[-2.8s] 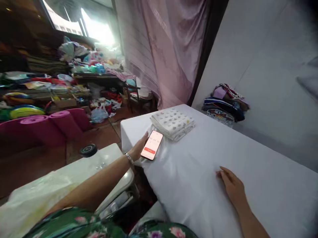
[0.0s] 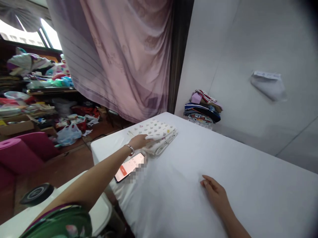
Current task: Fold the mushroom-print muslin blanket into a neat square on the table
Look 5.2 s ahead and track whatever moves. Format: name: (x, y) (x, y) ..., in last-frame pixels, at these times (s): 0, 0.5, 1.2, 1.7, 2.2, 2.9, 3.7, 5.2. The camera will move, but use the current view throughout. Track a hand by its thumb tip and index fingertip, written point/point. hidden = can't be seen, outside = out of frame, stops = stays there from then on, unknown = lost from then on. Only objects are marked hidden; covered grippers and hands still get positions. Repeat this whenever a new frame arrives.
mushroom-print muslin blanket: (155, 132) (182, 138) (260, 232) (246, 218) (260, 213) (251, 225) (233, 222) (230, 214)
left hand: (154, 140)/(150, 139) (235, 144)/(222, 141) (197, 177)/(200, 173) (207, 167)/(209, 167) outside/(210, 236) outside/(198, 236) (241, 170)/(226, 165) (252, 188)/(244, 190)
right hand: (204, 181)/(202, 177) (213, 166)/(214, 156) outside outside outside outside outside (292, 131)/(280, 131)

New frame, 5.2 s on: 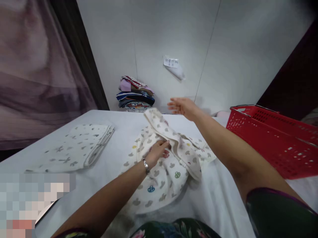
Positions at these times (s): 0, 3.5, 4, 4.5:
mushroom-print muslin blanket: (164, 165) (167, 114) (191, 145) (191, 147)
right hand: (173, 97)/(171, 99) (235, 117)/(240, 117) (183, 154)/(180, 164) (165, 176)/(157, 170)

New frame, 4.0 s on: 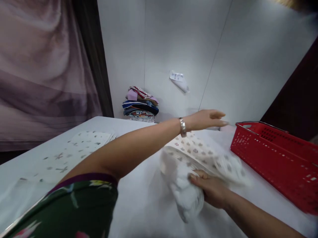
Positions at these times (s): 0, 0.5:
left hand: (225, 124)/(223, 121) (168, 199)/(167, 178)
right hand: (191, 175)/(186, 187) (170, 201)/(160, 191)

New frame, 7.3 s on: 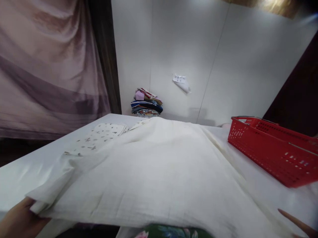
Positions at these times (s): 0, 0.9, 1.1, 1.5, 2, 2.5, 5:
mushroom-print muslin blanket: hidden hidden hidden (167, 145) (175, 125) (175, 131) (178, 157)

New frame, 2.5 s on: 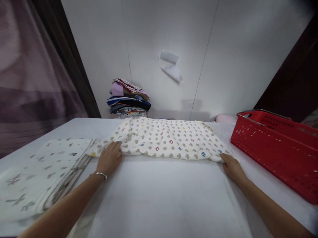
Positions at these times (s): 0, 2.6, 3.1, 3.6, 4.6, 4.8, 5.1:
mushroom-print muslin blanket: (166, 139) (173, 187) (172, 182) (182, 185) (187, 178) (186, 176) (183, 171)
left hand: (119, 155)/(122, 143) (94, 187)/(96, 185) (116, 149)/(112, 148) (152, 178)/(151, 172) (130, 143)/(123, 147) (134, 144)/(129, 145) (129, 127)/(127, 126)

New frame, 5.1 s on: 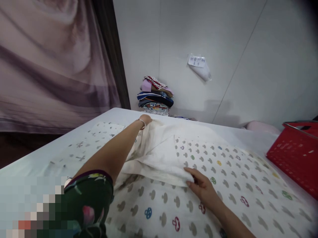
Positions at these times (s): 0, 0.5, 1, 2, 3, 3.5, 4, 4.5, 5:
mushroom-print muslin blanket: (201, 172) (202, 181) (210, 187) (217, 196) (203, 191) (195, 187) (200, 186) (205, 186) (198, 186)
left hand: (153, 119)/(151, 118) (161, 165)/(164, 158) (170, 181)/(174, 179) (157, 169)/(164, 163) (155, 112)/(155, 116) (157, 107)/(158, 110) (157, 114)/(159, 117) (157, 120)/(159, 122) (149, 98)/(151, 98)
right hand: (188, 182)/(184, 171) (180, 198)/(177, 171) (187, 189)/(184, 168) (189, 188)/(186, 173) (191, 183)/(190, 165) (208, 167)/(208, 165) (226, 162)/(228, 161) (213, 164)/(215, 155) (223, 185)/(223, 154)

